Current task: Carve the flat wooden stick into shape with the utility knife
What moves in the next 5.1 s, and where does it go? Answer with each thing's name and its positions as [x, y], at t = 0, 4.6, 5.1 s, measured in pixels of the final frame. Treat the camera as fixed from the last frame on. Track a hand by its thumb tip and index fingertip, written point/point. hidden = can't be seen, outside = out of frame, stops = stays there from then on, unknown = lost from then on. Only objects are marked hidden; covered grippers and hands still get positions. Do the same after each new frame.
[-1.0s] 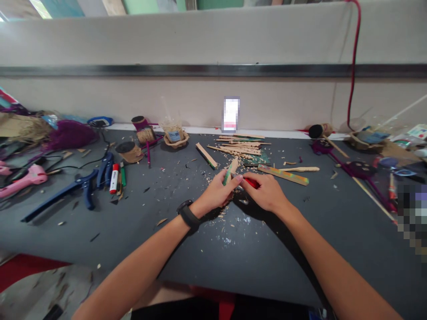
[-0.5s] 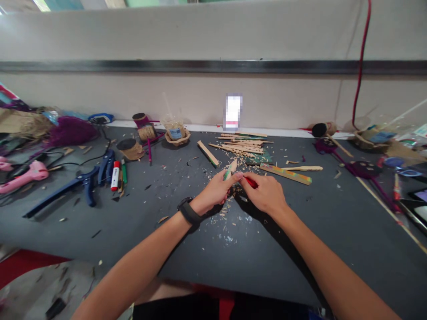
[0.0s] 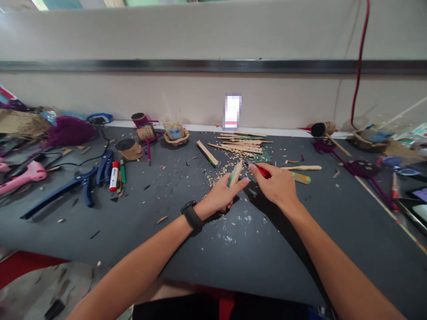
red utility knife: [263, 172] [246, 182] [243, 184]
plastic drink cup with straw in cardboard holder: [175, 132] hidden [188, 184]
right hand: [250, 167]/[252, 168] [241, 181]/[245, 180] [237, 185]/[243, 183]

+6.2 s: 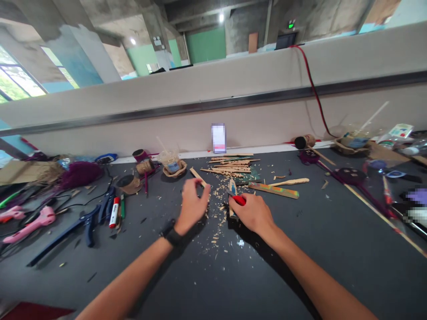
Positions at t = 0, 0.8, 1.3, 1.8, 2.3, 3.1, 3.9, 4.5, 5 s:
flat wooden stick with blue and green paint: [232, 192] [218, 198] [218, 199] [216, 195] [218, 197] [220, 197] [220, 197] [215, 199] [217, 198]
left hand: [206, 184]/[201, 181] [219, 198]/[218, 197] [215, 192]/[218, 199] [217, 193]/[219, 195] [221, 197]/[221, 195] [234, 209]/[226, 202] [231, 200]/[227, 204] [216, 189]/[222, 197] [214, 194]/[218, 202]
right hand: [231, 199]/[237, 210] [231, 201]/[231, 197] [230, 203]/[230, 197] [232, 199]/[234, 194] [231, 202]/[231, 198] [229, 205]/[234, 207] [230, 203]/[233, 203] [230, 199]/[235, 196] [228, 201]/[229, 194]

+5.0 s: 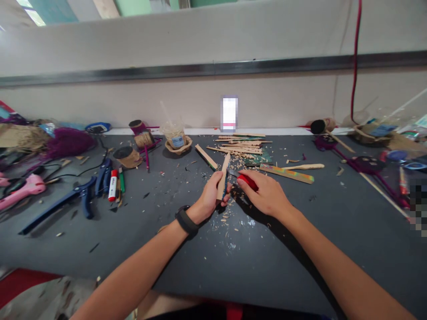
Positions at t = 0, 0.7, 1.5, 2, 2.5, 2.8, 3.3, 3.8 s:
left hand: [222, 172]/[226, 181] [241, 178]/[232, 183] [240, 179]/[231, 182] [241, 178]/[230, 186] [237, 175]/[231, 188] [240, 177]/[228, 185] [237, 175]/[228, 190] [237, 177]/[227, 191]
right hand: [239, 180]/[237, 174] [240, 183]/[232, 179] [238, 185]/[231, 182] [239, 185]/[232, 183] [239, 183]/[234, 177] [238, 185]/[231, 181] [237, 184]/[232, 179] [237, 185]/[230, 182]

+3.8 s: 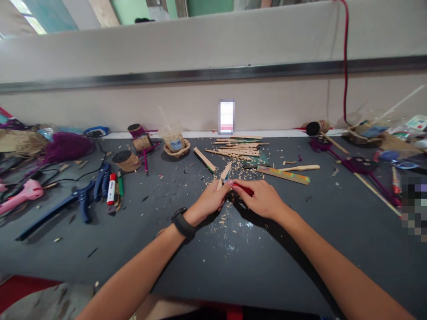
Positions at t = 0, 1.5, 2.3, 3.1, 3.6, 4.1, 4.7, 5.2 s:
flat wooden stick with blue and green paint: [223, 177] [223, 177] [224, 175] [224, 173] [222, 173] [232, 171] [224, 164] [228, 168]
red utility knife: [243, 188] [248, 181] [251, 176] [245, 186] [244, 187] [262, 170] [267, 168] [268, 167]
left hand: [235, 179]/[225, 193] [229, 179]/[226, 192] [224, 172]/[227, 177] [238, 182]/[231, 181] [235, 176]/[230, 180] [232, 181]/[226, 176] [221, 168]/[220, 171] [226, 170]/[223, 176]
right hand: [235, 187]/[228, 185] [242, 179]/[241, 175] [244, 176]/[241, 175] [235, 186]/[231, 182] [235, 184]/[231, 178] [247, 166]/[248, 170] [253, 161]/[248, 165] [251, 165]/[251, 169]

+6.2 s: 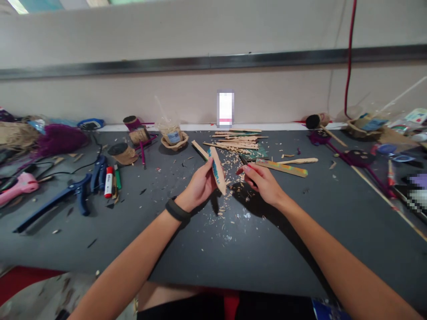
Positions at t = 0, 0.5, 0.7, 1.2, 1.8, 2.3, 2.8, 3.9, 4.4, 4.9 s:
flat wooden stick with blue and green paint: [218, 171] [218, 180] [218, 180] [222, 173] stops
red utility knife: [247, 166] [243, 180] stops
left hand: [216, 155]/[220, 165] [219, 163]/[228, 172] [223, 162]/[230, 172] [242, 177]/[233, 170] [241, 176]/[232, 177] [241, 175]/[230, 179] [240, 177]/[231, 179] [244, 178]/[230, 189] [241, 175]/[226, 191] [239, 176]/[225, 187]
right hand: [242, 165]/[237, 177] [231, 180]/[232, 181] [231, 180]/[232, 181] [234, 180]/[241, 186] [235, 179]/[244, 188] stops

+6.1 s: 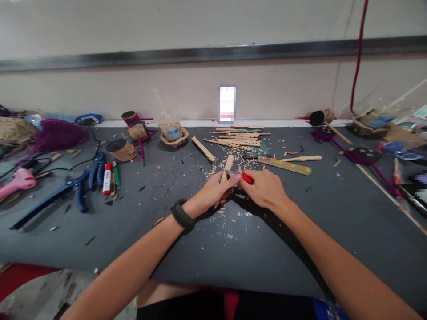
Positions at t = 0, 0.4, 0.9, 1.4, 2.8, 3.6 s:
red utility knife: [246, 178] [246, 178] [245, 176] [250, 175] [268, 158] [249, 175]
left hand: [245, 175]/[231, 183] [245, 175]/[230, 183] [239, 175]/[230, 184] [237, 179]/[229, 180] [243, 187]/[240, 187] [232, 170]/[228, 182]
right hand: [237, 176]/[246, 187] [237, 176]/[246, 188] [235, 172]/[247, 184] [234, 170]/[251, 187] [257, 152]/[266, 170] [235, 171]/[250, 186]

